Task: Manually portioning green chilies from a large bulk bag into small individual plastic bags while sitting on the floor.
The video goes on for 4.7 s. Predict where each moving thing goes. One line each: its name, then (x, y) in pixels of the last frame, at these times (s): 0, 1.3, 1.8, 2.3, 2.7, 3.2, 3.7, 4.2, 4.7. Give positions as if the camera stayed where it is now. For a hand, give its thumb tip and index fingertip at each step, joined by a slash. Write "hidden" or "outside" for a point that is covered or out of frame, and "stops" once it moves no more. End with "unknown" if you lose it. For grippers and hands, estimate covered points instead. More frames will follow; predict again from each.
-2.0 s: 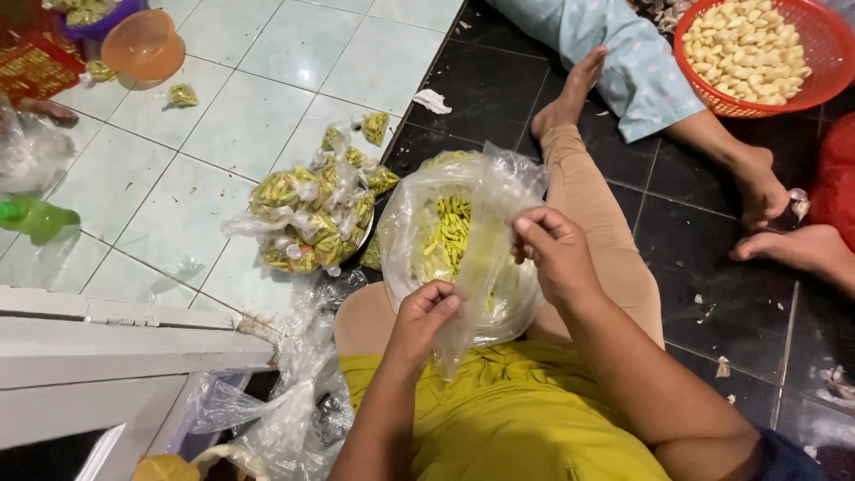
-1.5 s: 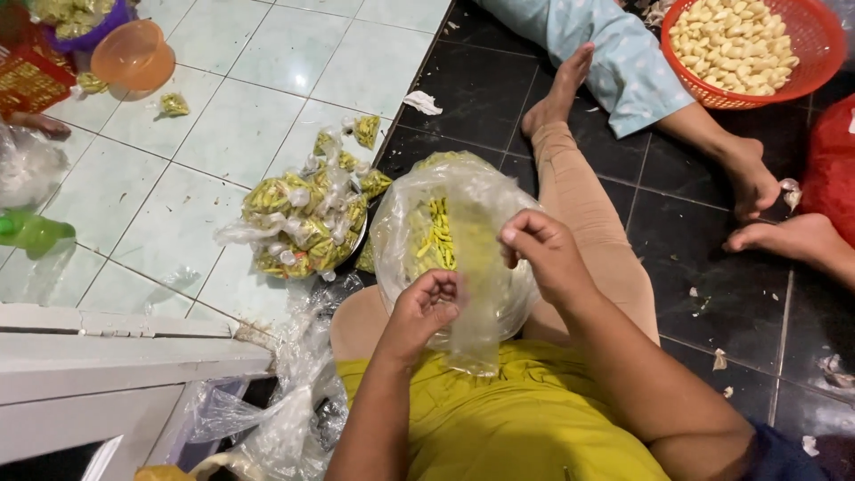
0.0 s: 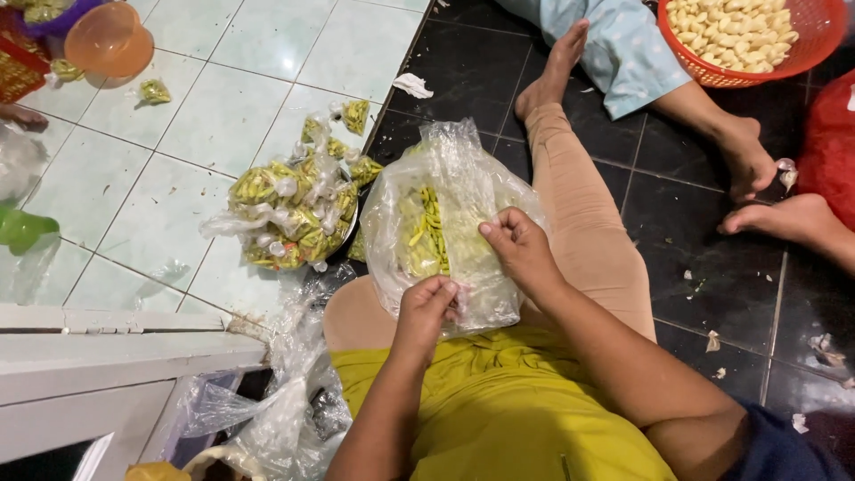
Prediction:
small clear plastic bag: (468, 227) (448, 260) (444, 246) (464, 297) (464, 283) (449, 285) (451, 262) (457, 248) (442, 268)
left hand: (452, 286)/(459, 289) (477, 293)/(454, 261) (449, 277)/(449, 270) (446, 283)/(453, 291) (442, 274)/(442, 288) (418, 270)/(426, 280) (487, 308)/(454, 250) (446, 292)/(447, 248) (467, 287)/(433, 226)
right hand: (488, 224)/(494, 230) (485, 270)/(479, 260) (486, 278)/(481, 273) (488, 286)/(480, 291) (506, 285)/(495, 278) (475, 289)/(472, 275) (481, 275)/(488, 271) (485, 275)/(489, 269) (483, 265)/(482, 260)

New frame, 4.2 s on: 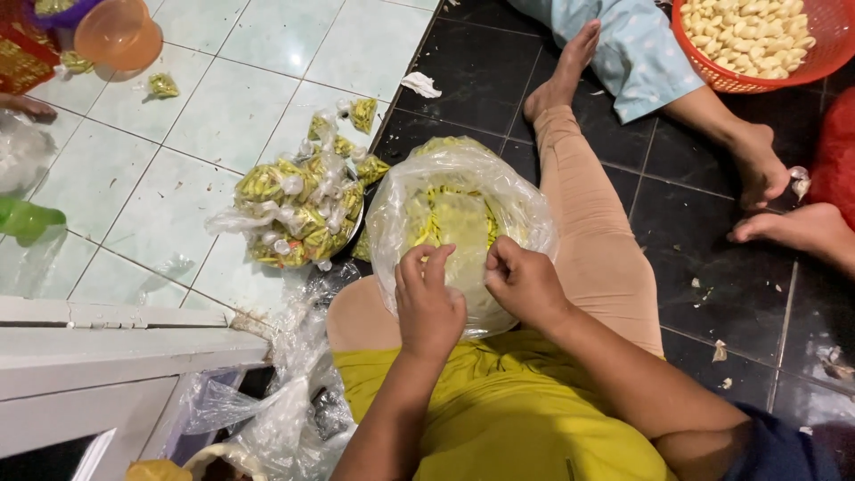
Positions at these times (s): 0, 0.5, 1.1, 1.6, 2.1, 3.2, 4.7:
small clear plastic bag: (462, 247) (448, 267) (385, 256) (405, 256) (429, 235) (428, 225) (434, 236)
handful of green chilies: hidden hidden hidden (459, 266) (447, 191) (415, 203) hidden
left hand: (450, 291)/(452, 247) (473, 287)/(439, 225) (430, 264)/(368, 225) (445, 267)/(389, 223) (451, 246)/(411, 202) (465, 219)/(427, 193) (471, 242)/(425, 212)
right hand: (490, 275)/(494, 269) (488, 265)/(487, 260) (464, 237)/(461, 225) (465, 275)/(461, 262) (450, 208)/(439, 194) (423, 209)/(417, 197) (447, 216)/(432, 204)

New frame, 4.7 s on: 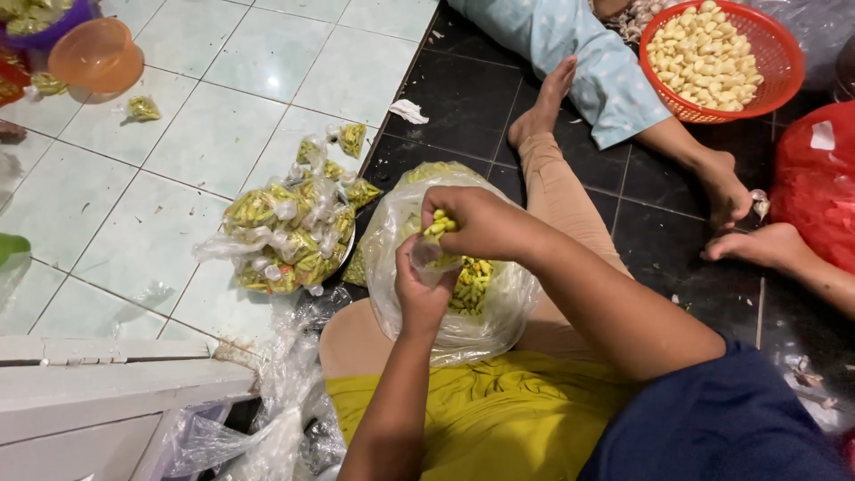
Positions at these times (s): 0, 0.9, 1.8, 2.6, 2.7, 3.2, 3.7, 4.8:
small clear plastic bag: (430, 261) (393, 258) (425, 260) (435, 261) (433, 259) (459, 277) (526, 319) (441, 296)
left hand: (466, 267)/(421, 237) (421, 255)/(377, 233) (455, 263)/(413, 234) (445, 272)/(408, 225) (427, 280)/(399, 224) (474, 299)/(484, 284) (520, 366)/(536, 360) (432, 278)/(427, 283)
right hand: (448, 242)/(433, 230) (469, 304)/(453, 279) (428, 256)/(424, 244) (446, 271)/(431, 240) (452, 248)/(443, 236) (512, 210)/(496, 191) (546, 231)/(542, 257) (482, 347)/(480, 369)

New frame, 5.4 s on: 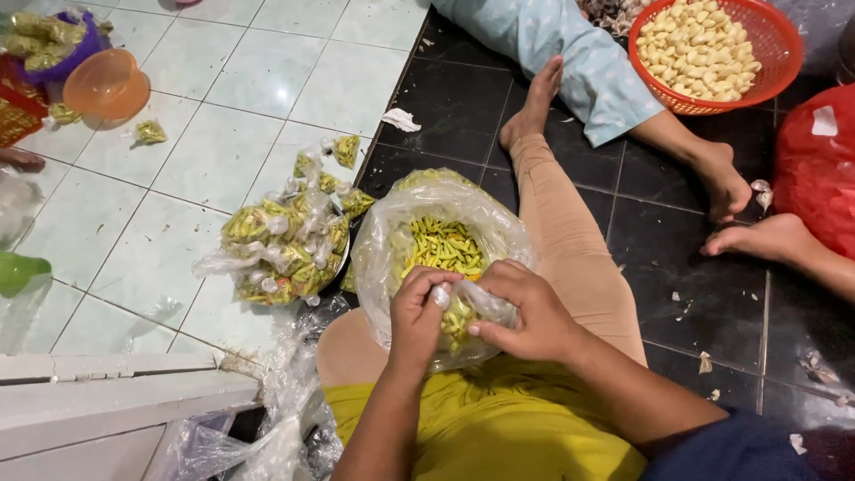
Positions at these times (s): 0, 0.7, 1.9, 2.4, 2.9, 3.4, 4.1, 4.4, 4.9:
small clear plastic bag: (458, 310) (465, 281) (460, 233) (320, 140) hidden hidden hidden hidden hidden
small clear plastic bag: hidden hidden hidden hidden hidden hidden (476, 333) (511, 267) (489, 259)
bundle of empty clear plastic bags: (272, 444) (272, 444) (272, 444) (272, 444) (272, 444) (285, 404) (405, 423) (325, 383) (279, 418)
left hand: (447, 286)/(460, 277) (468, 292)/(460, 294) (461, 252)/(460, 256) (330, 154)/(324, 148) (278, 282)/(281, 261) (271, 392)/(268, 398) (447, 397)/(443, 346) (316, 407)/(302, 366) (372, 373)/(369, 347)
right hand: (470, 332)/(470, 302) (469, 290)/(480, 289) (528, 242)/(523, 238) (509, 235)/(508, 230) (506, 240)/(508, 239) (523, 250)/(526, 248) (487, 295)/(477, 297) (612, 213)/(601, 217) (567, 257)/(565, 248)

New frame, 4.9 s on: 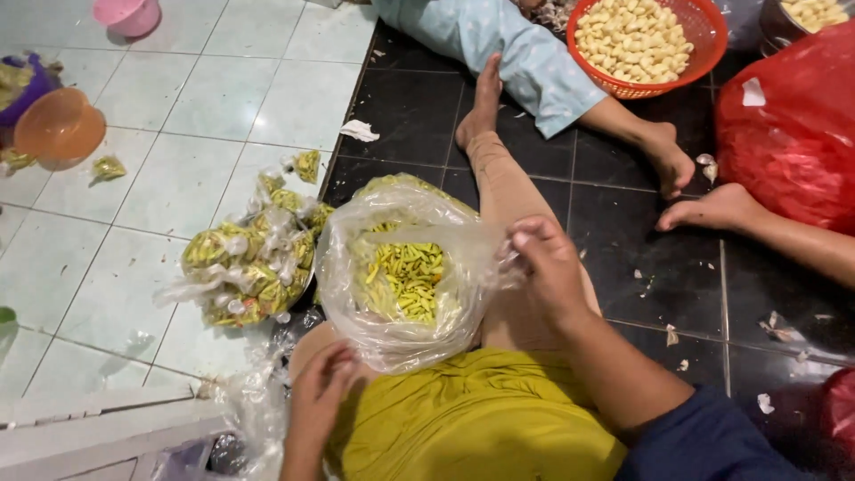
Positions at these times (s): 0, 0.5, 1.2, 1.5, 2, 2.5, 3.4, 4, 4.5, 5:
small clear plastic bag: (448, 247) (387, 267) (430, 303) (427, 295) (392, 282) (422, 282) (438, 325) (457, 328) (437, 314) (429, 291)
left hand: (348, 368)/(345, 344) (400, 285)/(399, 286) (408, 276)/(411, 277) (407, 270)/(417, 274) (384, 339)/(361, 266) (422, 302)/(409, 324) (416, 317)/(421, 329) (423, 306)/(430, 328) (403, 301)/(417, 313) (434, 313)/(414, 282)
right hand: (519, 240)/(517, 231) (475, 327)/(468, 308) (447, 324)/(454, 315) (462, 306)/(451, 247) (429, 268)/(417, 266) (441, 297)/(428, 272) (453, 308)/(449, 316) (479, 312)/(472, 325) (444, 312)/(441, 295) (447, 300)/(450, 295)

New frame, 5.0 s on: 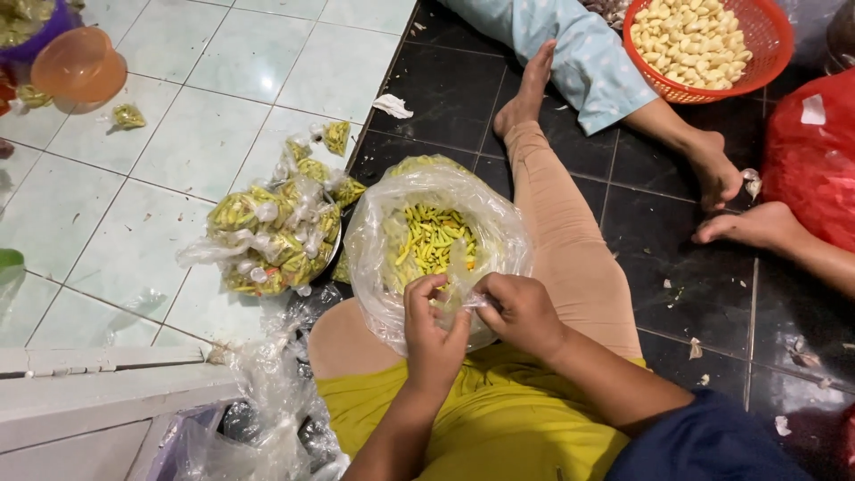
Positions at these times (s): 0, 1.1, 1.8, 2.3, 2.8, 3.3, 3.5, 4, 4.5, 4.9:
small clear plastic bag: (458, 287) (464, 286) (449, 265) (451, 302) (356, 299) (353, 284) (376, 266) (410, 260) (411, 248) (371, 250)
handful of green chilies: hidden hidden hidden hidden hidden (442, 289) (446, 265) (411, 215) (401, 223) (377, 238)
left hand: (463, 311)/(445, 277) (459, 313)/(454, 278) (440, 289)/(438, 269) (475, 341)/(463, 273) (404, 351)/(372, 268) (388, 312)/(357, 253) (415, 287)/(371, 235) (445, 277)/(408, 234) (448, 263)/(408, 224) (408, 260)/(362, 222)
right hand: (476, 298)/(479, 293) (483, 293)/(482, 284) (471, 300)/(468, 281) (462, 282)/(462, 278) (412, 254)/(407, 226) (452, 302)/(437, 281) (449, 275)/(441, 265) (413, 236)/(398, 222) (412, 211)/(390, 217) (461, 255)/(454, 258)

